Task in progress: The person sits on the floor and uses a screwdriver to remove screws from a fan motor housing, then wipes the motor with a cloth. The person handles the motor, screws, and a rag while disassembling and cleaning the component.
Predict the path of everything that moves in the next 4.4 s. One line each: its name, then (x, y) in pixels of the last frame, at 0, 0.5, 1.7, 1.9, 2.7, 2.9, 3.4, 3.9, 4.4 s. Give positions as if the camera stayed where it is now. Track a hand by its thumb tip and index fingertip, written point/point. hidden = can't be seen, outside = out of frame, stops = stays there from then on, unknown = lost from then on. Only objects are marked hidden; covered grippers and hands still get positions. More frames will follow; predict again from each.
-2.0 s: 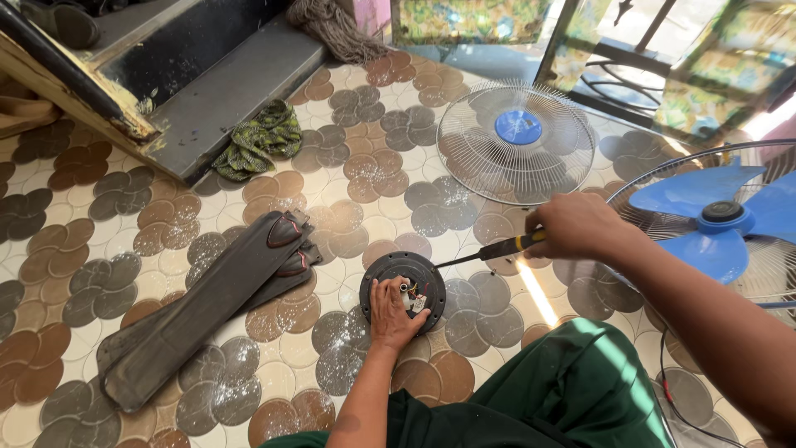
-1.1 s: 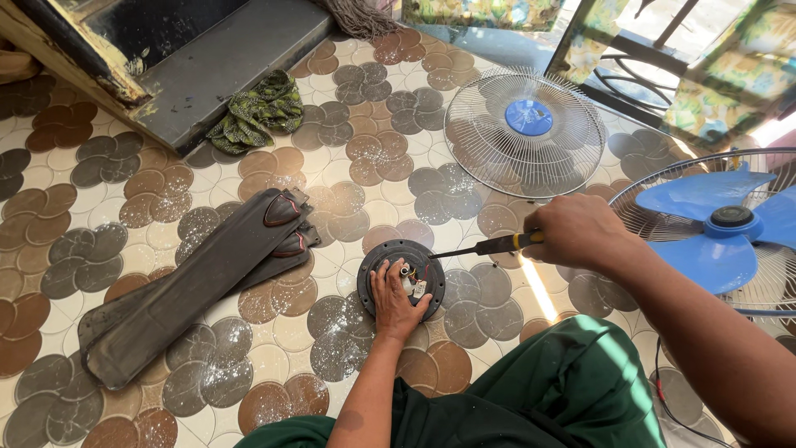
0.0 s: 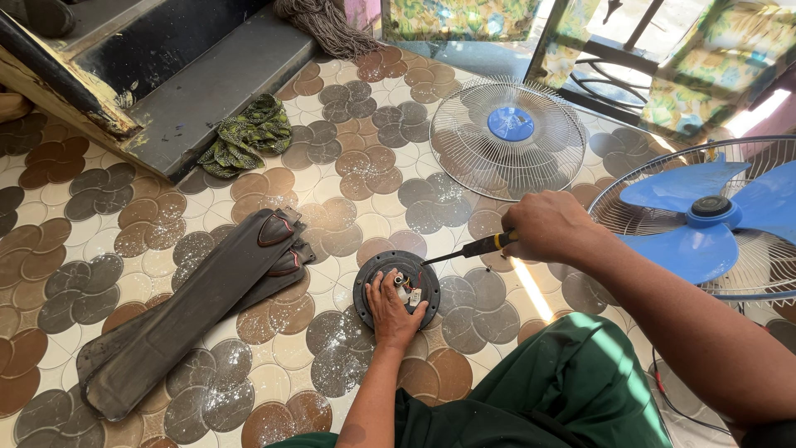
black and yellow screwdriver: (478, 248) (468, 244) (446, 231) (448, 223) (466, 235) (459, 238) (474, 239) (476, 234) (470, 240)
left hand: (425, 304)/(394, 270) (426, 303)/(396, 269) (422, 296)/(397, 264) (421, 299)/(398, 265) (421, 297)/(399, 264) (424, 297)/(399, 263) (420, 297)/(393, 266) (402, 320)/(373, 264) (411, 311)/(389, 269)
right hand: (512, 256)/(517, 240) (495, 248)/(512, 238) (463, 217)/(469, 208) (462, 202)/(480, 199) (490, 230)/(503, 219) (479, 226)/(482, 224) (504, 240)/(503, 227) (481, 218)/(489, 178) (484, 226)/(496, 195)

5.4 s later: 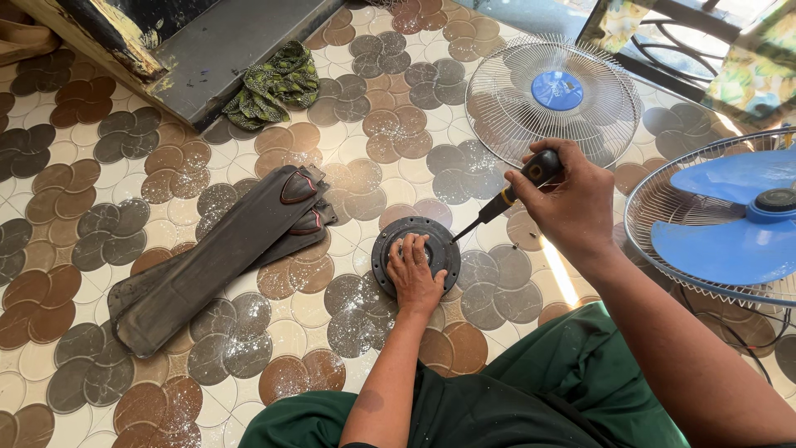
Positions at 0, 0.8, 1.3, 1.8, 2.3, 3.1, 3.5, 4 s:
right hand: (510, 174)/(532, 150) (504, 170)/(526, 147) (501, 169)/(525, 144) (501, 169)/(523, 144) (499, 167)/(522, 145) (495, 167)/(517, 142) (495, 194)/(518, 184) (510, 183)/(522, 167)

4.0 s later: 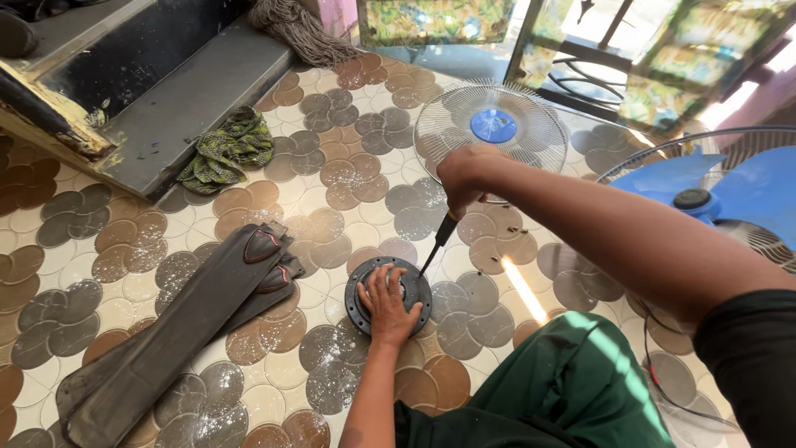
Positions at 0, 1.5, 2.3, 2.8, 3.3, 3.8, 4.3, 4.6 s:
black and yellow screwdriver: (446, 229) (427, 265) (436, 275) (437, 277) (445, 274) (467, 234) (455, 224) (452, 223)
left hand: (420, 307)/(401, 272) (416, 307)/(395, 272) (414, 293)/(381, 272) stops
right hand: (462, 219)/(470, 203) (461, 254)/(469, 254) (443, 285)/(451, 283) (443, 288)/(449, 287) (451, 283)/(457, 283) (473, 234)/(470, 234) (455, 222)/(464, 229) (454, 221)/(464, 227)

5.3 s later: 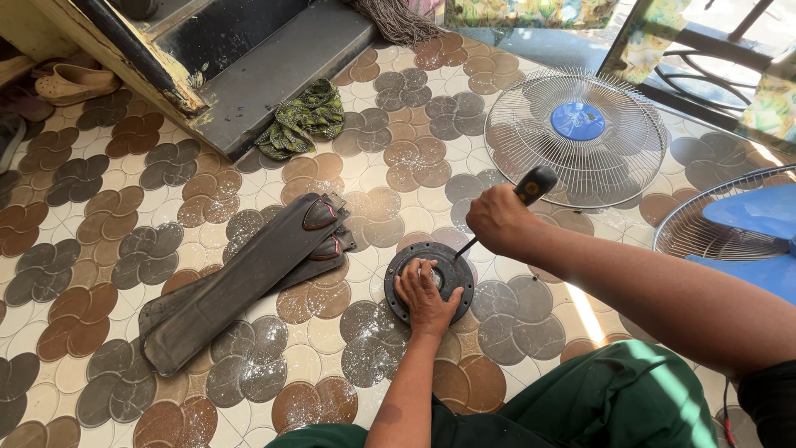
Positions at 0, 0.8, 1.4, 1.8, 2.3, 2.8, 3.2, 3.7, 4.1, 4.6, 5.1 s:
black and yellow screwdriver: (494, 223) (491, 222) (486, 220) (511, 266) (501, 287) (495, 288) (492, 288) (497, 284) (490, 276) stops
round black fan motor housing: (429, 284) (429, 284) (424, 282) (419, 283) (415, 277) (428, 277) (431, 280) (430, 281) (432, 285) (449, 301) (443, 284)
left hand: (460, 291)/(430, 261) (459, 290)/(430, 259) (457, 292)/(438, 257) (449, 289)/(427, 254) (442, 285)/(418, 254) (451, 299)/(430, 259) (441, 301)/(430, 261) (430, 284)/(423, 260) (398, 277)/(393, 266) (404, 288)/(410, 313) (413, 269)/(399, 268)
right hand: (495, 228)/(503, 231) (493, 226)/(500, 227) (490, 237)/(485, 230) (526, 278)/(526, 273) (490, 294)/(498, 300) (485, 307)/(500, 262) (487, 313)/(494, 265) (481, 316)/(486, 264) (462, 317)/(474, 267) (480, 309)/(491, 284) (465, 288)/(486, 279)

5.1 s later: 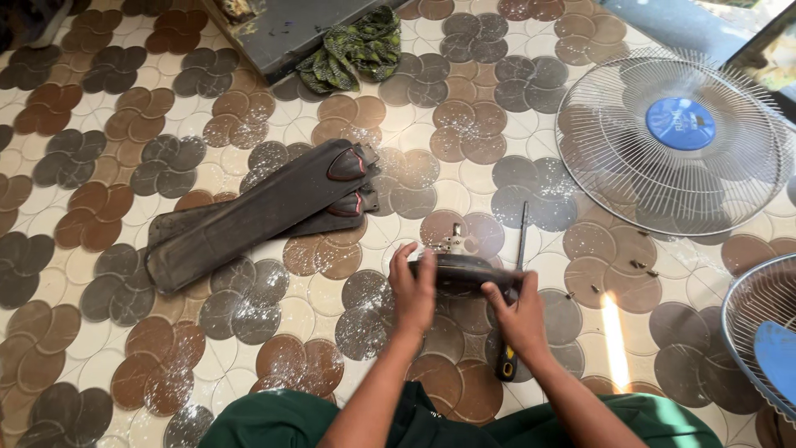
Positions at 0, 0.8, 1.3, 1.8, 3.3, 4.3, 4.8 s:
black and yellow screwdriver: (514, 289) (521, 300) (623, 264) (611, 280) (578, 257) (564, 259) (559, 252)
round black fan motor housing: (460, 273) (453, 281) (462, 284) (459, 285) (461, 292) (464, 291) (467, 290)
left hand: (428, 253)/(414, 244) (464, 268)/(440, 224) (476, 256)/(460, 217) (465, 253)/(453, 218) (474, 265)/(455, 224) stops
right hand: (484, 286)/(510, 280) (503, 340)/(536, 302) (603, 268)/(641, 237) (593, 273)/(607, 275) (576, 236)/(625, 216) (553, 236)/(596, 215) (549, 232)/(598, 201)

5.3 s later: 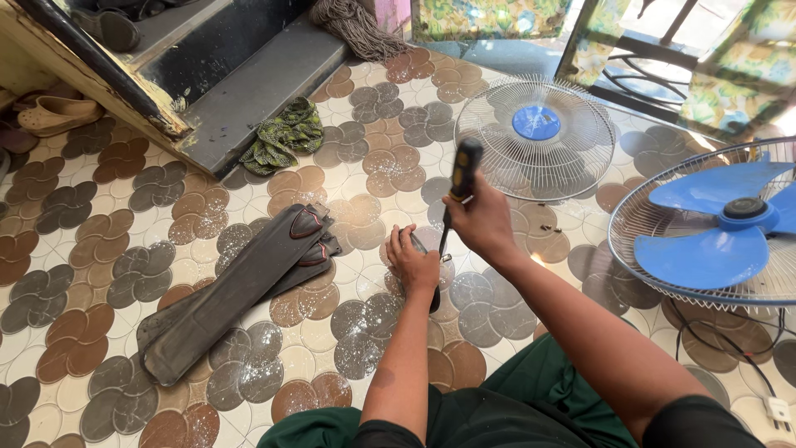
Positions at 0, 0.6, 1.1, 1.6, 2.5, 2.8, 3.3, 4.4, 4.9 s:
black and yellow screwdriver: (454, 203) (431, 209) (412, 230) (400, 276) (381, 273) (400, 256) (463, 255) (478, 262) (469, 255)
round black fan motor housing: (425, 273) (407, 277) (410, 276) (405, 284) (415, 263) (415, 263) (413, 269) (416, 232) (413, 230)
left hand: (430, 256)/(413, 228) (401, 261)/(375, 245) (402, 253)/(378, 240) (387, 279)/(367, 263) (393, 285)/(373, 278) (416, 279)/(396, 260) (407, 259)/(418, 244) (404, 210)/(401, 211) (400, 205)/(398, 206)
right hand: (445, 200)/(461, 184) (422, 208)/(432, 205) (407, 243)/(416, 240) (427, 247)/(431, 234) (405, 317)/(411, 306) (415, 302)/(419, 280) (459, 281)/(465, 286) (495, 280)/(500, 268) (481, 271)/(484, 255)

